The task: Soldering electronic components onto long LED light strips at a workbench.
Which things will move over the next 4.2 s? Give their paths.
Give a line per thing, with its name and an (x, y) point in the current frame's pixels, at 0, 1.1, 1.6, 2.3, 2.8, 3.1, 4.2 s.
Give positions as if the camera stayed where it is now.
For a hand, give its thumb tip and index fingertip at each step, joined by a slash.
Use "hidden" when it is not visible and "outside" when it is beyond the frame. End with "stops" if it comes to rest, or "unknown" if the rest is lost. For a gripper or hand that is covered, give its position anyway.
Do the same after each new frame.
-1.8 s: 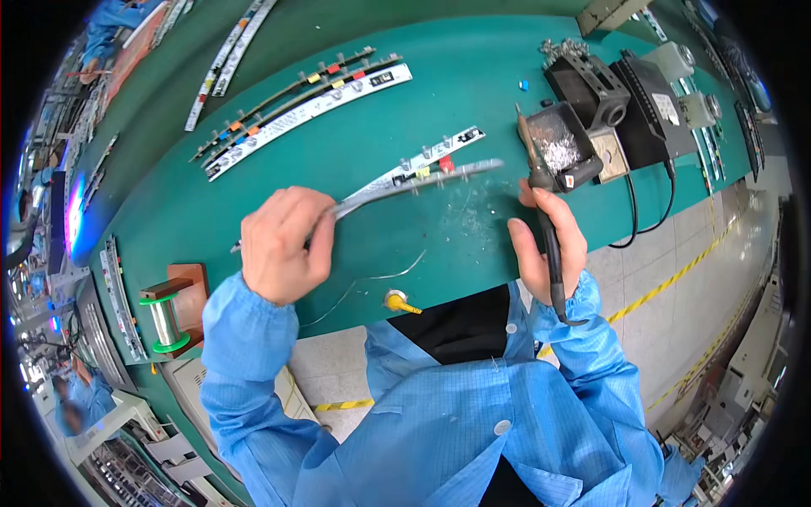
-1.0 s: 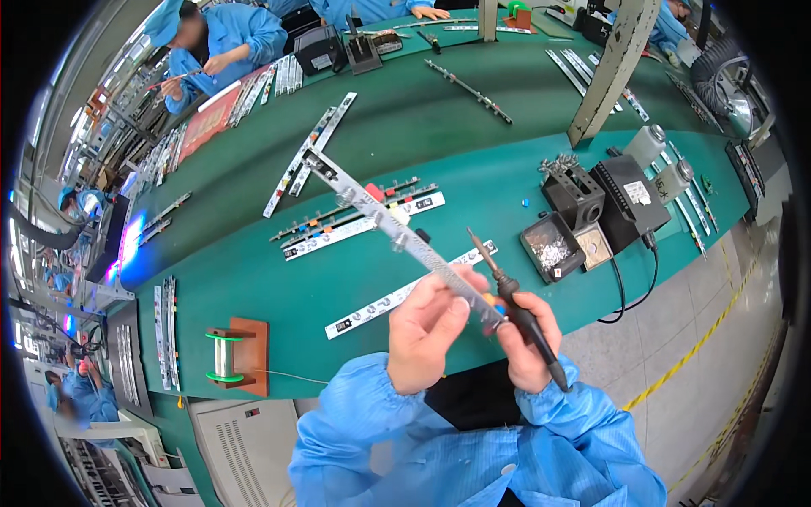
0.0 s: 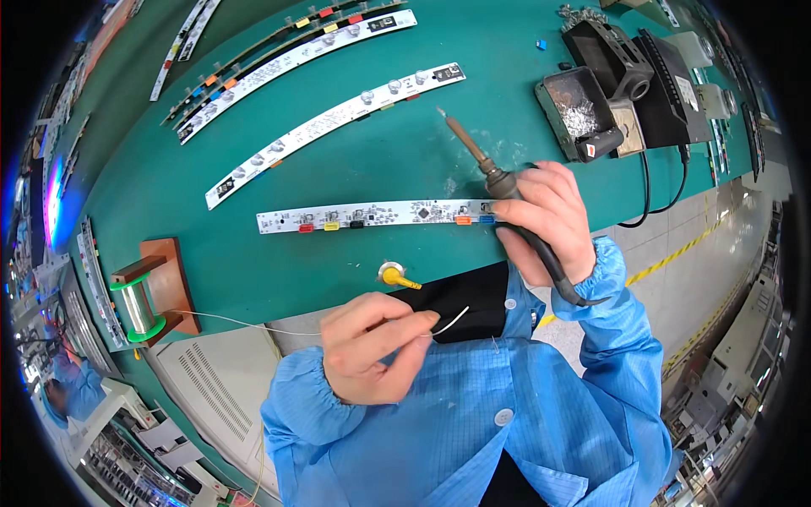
soldering iron with black handle: (507, 196) (500, 307) (495, 307) (613, 203) (595, 220) (592, 212) (633, 202)
white LED strip board: (387, 213) (409, 218) stops
thin silver solder wire: (317, 335) (313, 294) (313, 295) (313, 302) (346, 282) stops
left hand: (417, 331)/(430, 315) (414, 245)/(406, 251) (417, 239)/(411, 243) (431, 255)/(431, 252) (473, 233)/(474, 233) (472, 232)/(474, 230) (471, 250)/(470, 247)
right hand: (506, 225)/(500, 205) (477, 332)/(484, 299) (479, 332)/(479, 300) (596, 220)/(611, 192) (599, 229)/(591, 216) (598, 220)/(585, 207) (619, 229)/(628, 197)

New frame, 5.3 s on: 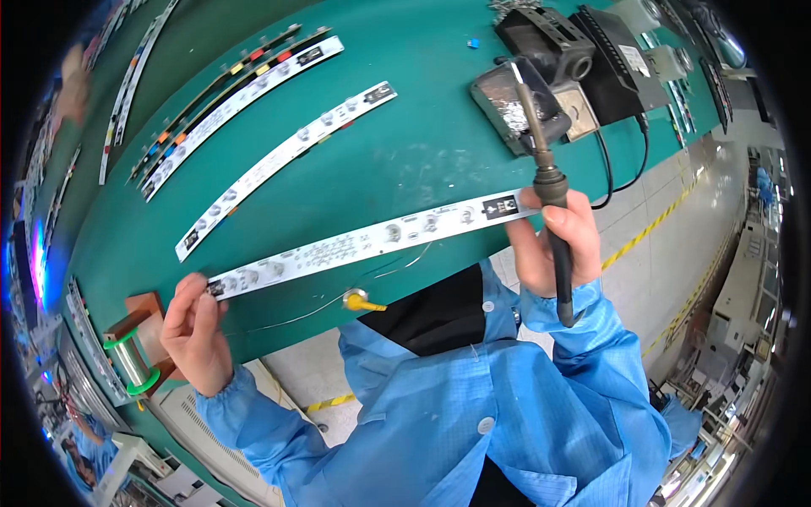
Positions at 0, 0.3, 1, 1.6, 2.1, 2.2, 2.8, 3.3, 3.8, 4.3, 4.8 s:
soldering iron with black handle: (551, 190) (553, 187) (550, 172) (552, 157) (547, 178) (548, 182) (526, 176) (500, 203) (478, 207) (477, 205) (481, 194)
white LED strip board: (361, 243) (369, 245) (360, 253) (357, 242) (152, 17) (153, 42) stops
white LED strip board: (272, 162) (272, 162) (272, 162) (272, 162) (272, 162) (272, 162) (342, 208) (206, 242) (308, 240) (340, 238) (346, 228)
thin silver solder wire: (329, 304) (329, 304) (329, 304) (329, 304) (329, 304) (329, 304) (329, 304) (329, 304) (329, 304) (300, 315) (294, 312)
left hand: (203, 300)/(195, 278) (203, 308)/(196, 292) (223, 325)/(212, 313) (220, 325)/(203, 306) (102, 126)/(116, 118) (133, 111)/(133, 116) (304, 239)/(297, 215) (151, 259)/(179, 151) (297, 243)/(333, 191) (389, 286)/(404, 270) (404, 308)/(402, 300)
right hand: (509, 216)/(545, 205) (507, 231)/(551, 196) (524, 204)/(548, 165) (531, 191)/(555, 154) (531, 195)/(538, 157) (529, 194)/(536, 156) (498, 213)/(521, 173) (486, 247)/(487, 214) (451, 258)/(468, 212) (464, 234)/(472, 218) (469, 221)/(470, 202)

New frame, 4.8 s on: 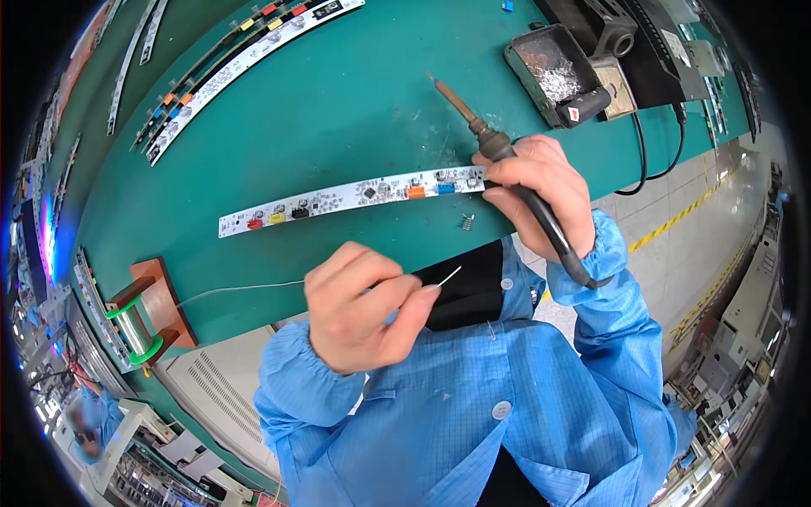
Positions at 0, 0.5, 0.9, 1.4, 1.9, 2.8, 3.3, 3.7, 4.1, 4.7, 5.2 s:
soldering iron with black handle: (508, 166) (518, 157) (534, 164) (535, 188) (532, 181) (539, 175) (512, 168) (493, 176) (495, 175) (485, 245) (478, 267)
white LED strip board: (359, 194) (363, 182) (334, 69) (410, 44) (401, 53) (360, 74) (344, 174) (347, 214) (358, 214) (368, 214) (368, 214)
thin silver solder wire: (298, 283) (294, 316) (294, 316) (294, 316) (294, 316) (294, 316) (294, 316) (294, 316) (294, 316) (304, 328) (264, 321)
small metal coil spring: (468, 222) (463, 213) (456, 204) (444, 184) (442, 187) hidden hidden hidden hidden hidden hidden
left hand: (416, 284)/(415, 276) (466, 230)/(483, 217) (431, 249)/(440, 230) (448, 207)/(428, 180) (442, 196)/(416, 194) (443, 191)/(423, 186) (376, 238)/(393, 167) (323, 260)/(383, 203) (415, 308)/(417, 279) (443, 315)/(452, 301) (371, 249)/(365, 251)
right hand: (493, 194)/(496, 174) (499, 186)/(507, 166) (537, 214)/(539, 157) (539, 232)/(542, 161) (536, 234)/(540, 166) (528, 238)/(548, 179) (502, 191)/(506, 181) (491, 196)/(485, 185) (492, 195)/(484, 184) (467, 288)/(488, 278) (470, 312)/(458, 293)

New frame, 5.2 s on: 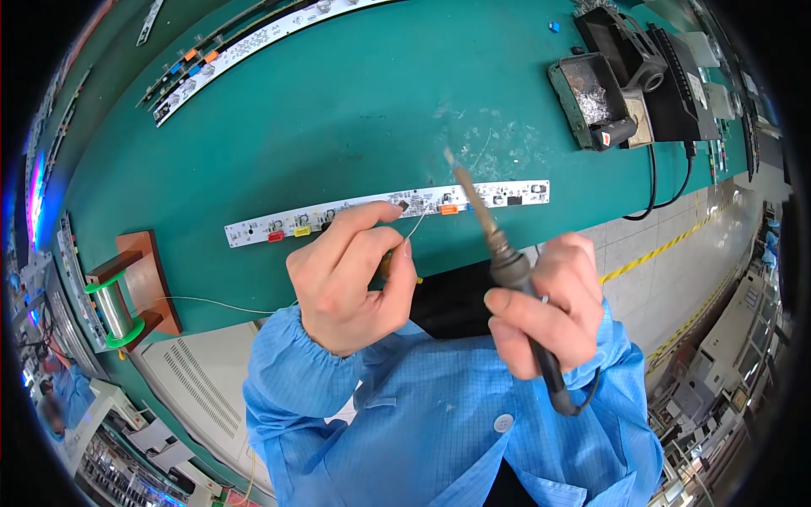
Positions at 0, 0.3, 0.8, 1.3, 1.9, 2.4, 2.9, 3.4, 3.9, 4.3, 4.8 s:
soldering iron with black handle: (511, 273) (506, 301) (492, 302) (491, 300) (589, 263) (633, 201) (621, 179) (598, 197) (595, 193) (594, 192) (615, 191)
thin silver solder wire: (272, 312) (272, 311) (270, 312) (274, 309) (274, 315) (336, 309) (353, 292) (343, 294) stops
left hand: (395, 244)/(392, 245) (394, 240)/(392, 241) (395, 239)/(393, 240) (402, 233)/(400, 233) (395, 244)/(394, 242) (475, 297)/(482, 287) (482, 269)/(480, 270) (456, 246)/(452, 259) (462, 247)/(457, 249) (464, 249)/(460, 251) (473, 247)/(472, 248)
right hand: (495, 317)/(493, 296) (497, 318)/(496, 301) (491, 304)/(480, 295) (491, 301)/(482, 295) (583, 319)/(592, 270) (618, 241)/(624, 192) (627, 234)/(616, 170) (599, 201)/(589, 189) (597, 194)/(583, 183) (598, 192)/(586, 183) (603, 216)/(614, 177)

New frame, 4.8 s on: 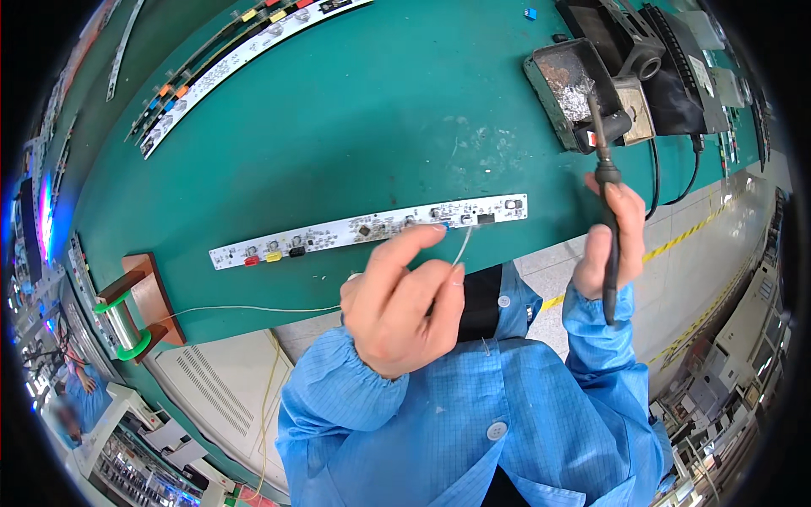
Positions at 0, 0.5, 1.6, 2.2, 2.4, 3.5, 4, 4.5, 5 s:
soldering iron with black handle: (610, 196) (615, 194) (581, 196) (580, 196) (596, 193) (601, 162) (602, 170) (601, 175) (604, 184)
white LED strip board: (370, 228) (370, 228) (363, 226) (362, 237) (352, 241) (125, 22) (125, 22) (125, 22) hidden
white LED strip board: (209, 44) (209, 44) (209, 44) (209, 44) (209, 44) (209, 44) (225, 49) (344, 173) (392, 190)
left hand: (447, 265)/(443, 267) (317, 294)/(307, 279) (195, 280)/(185, 259) (207, 296)/(187, 274) (215, 294)/(193, 276) (189, 55)/(180, 43) (236, 81)/(227, 66) (306, 198)/(315, 183) (376, 214)/(387, 175)
right hand: (597, 226)/(609, 180) (600, 216)/(611, 177) (538, 215)/(576, 203) (547, 220)/(583, 206) (548, 223)/(598, 212) (570, 197)/(606, 163) (570, 196)/(604, 159) (581, 207)/(599, 159) (561, 206)/(606, 178)

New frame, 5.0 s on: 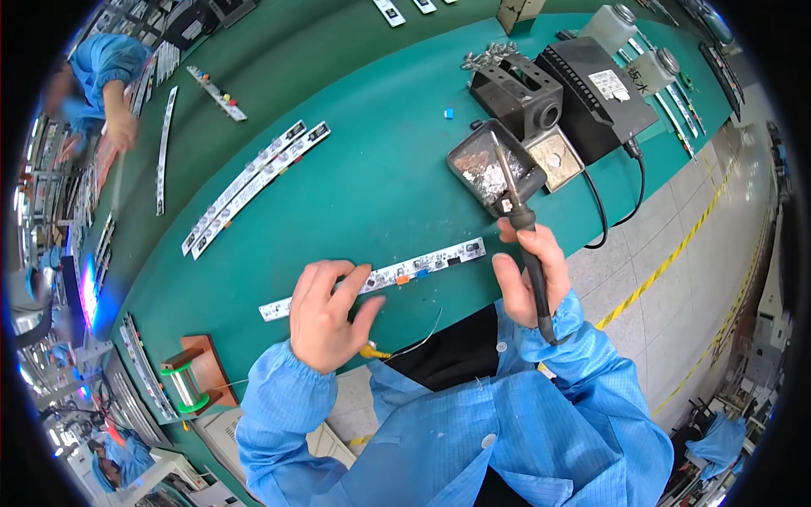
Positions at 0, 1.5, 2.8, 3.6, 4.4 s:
soldering iron with black handle: (526, 232) (556, 234) (460, 260) (456, 264) hidden
white LED strip board: (378, 278) (383, 280) (361, 293) (378, 288) hidden
small metal coil spring: hidden hidden (362, 289) (389, 281) (389, 281)
left hand: (367, 297)/(366, 270) (463, 97)/(469, 89) (351, 301)/(361, 287) (370, 287)/(386, 279) (371, 285)/(385, 277)
right hand: (500, 260)/(519, 229) (529, 277)/(560, 240) (462, 270)/(450, 271) (453, 293)/(441, 277) unknown

